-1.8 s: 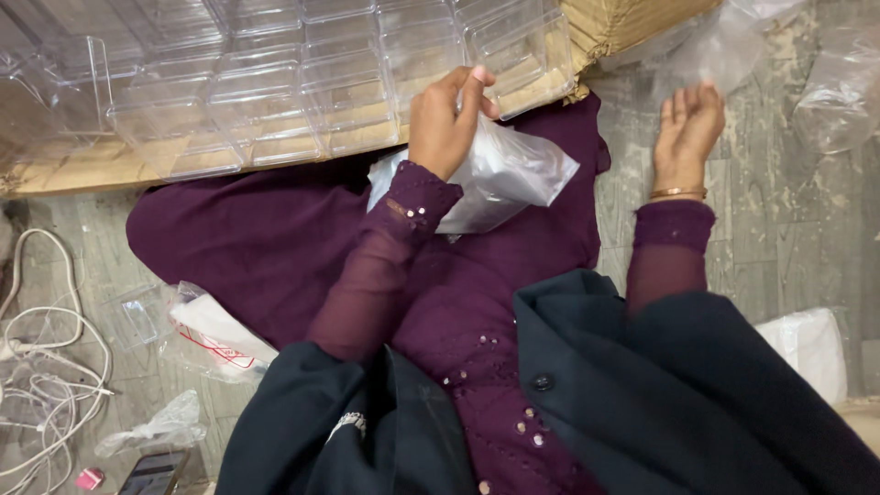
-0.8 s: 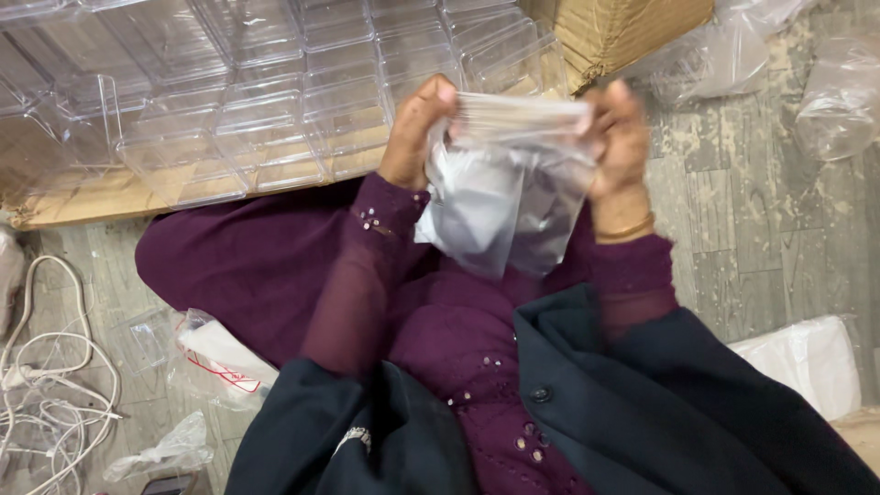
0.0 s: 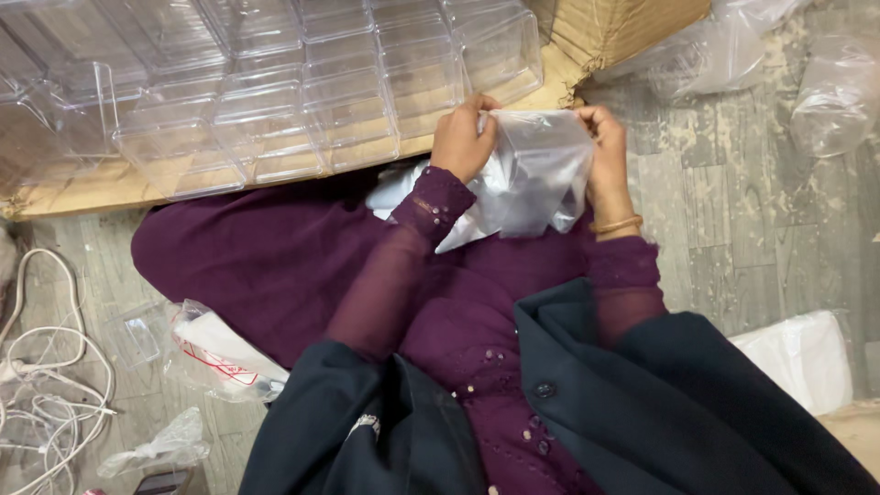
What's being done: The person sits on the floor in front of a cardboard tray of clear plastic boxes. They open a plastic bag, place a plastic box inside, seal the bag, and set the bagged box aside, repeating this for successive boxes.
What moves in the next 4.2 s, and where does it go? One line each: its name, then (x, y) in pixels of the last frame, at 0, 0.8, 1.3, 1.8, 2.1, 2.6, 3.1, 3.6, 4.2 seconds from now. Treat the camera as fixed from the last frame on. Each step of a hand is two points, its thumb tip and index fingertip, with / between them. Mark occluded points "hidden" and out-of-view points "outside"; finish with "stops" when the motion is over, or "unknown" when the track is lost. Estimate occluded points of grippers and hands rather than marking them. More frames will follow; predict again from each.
bunch of plastic bags: (461, 203) (293, 169) (343, 168) (368, 175) (389, 184) (376, 210) (383, 199) (393, 212) (371, 207)
clear plastic bag: (536, 168) (663, 114) stops
clear plastic bag: hidden hidden hidden hidden hidden (397, 166) (441, 171) (471, 148) (489, 190)
left hand: (493, 112)/(495, 105) (205, 94)/(204, 91) (228, 89)/(261, 80) (324, 108)/(323, 87) (360, 130)/(352, 132) (315, 128)/(323, 146) (342, 128)/(344, 99) (369, 135)/(375, 126) (360, 104)/(346, 94)
right hand: (569, 114)/(570, 109) (715, 121)/(697, 112) (608, 45)/outside (365, 142)/(370, 137) (403, 144)/(403, 140) (469, 120)/(455, 142) (449, 121)/(422, 98) (464, 110)/(454, 107) (526, 172)/(505, 123)

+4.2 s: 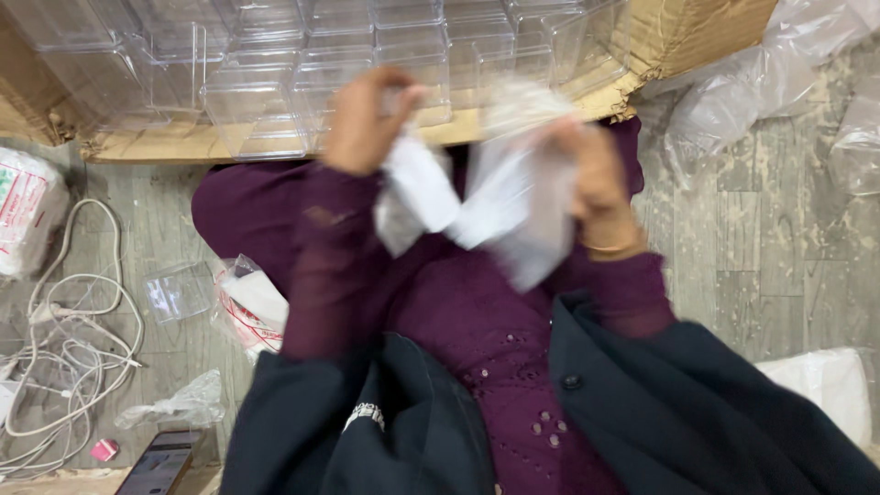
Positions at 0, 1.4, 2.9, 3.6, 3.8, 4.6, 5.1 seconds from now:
bunch of plastic bags: (417, 190) (362, 225) (446, 204) (448, 205) (448, 193) (460, 218) (484, 208)
clear plastic bag: hidden hidden hidden (475, 197) (490, 179) (537, 182) (765, 100)
clear plastic box: (588, 52) (565, 59) (549, 44) stops
left hand: (420, 90)/(407, 81) (325, 136)/(298, 114) (434, 136)/(432, 122) (423, 109)/(426, 126) (447, 107)/(436, 88) (496, 127)/(497, 119) (524, 138)/(529, 116)
right hand: (570, 171)/(551, 124) (565, 82)/(610, 28) (467, 148)/(469, 142) (570, 115)/(560, 134) (540, 85)/(526, 68) (578, 130)/(544, 133) (842, 134)/(814, 117)

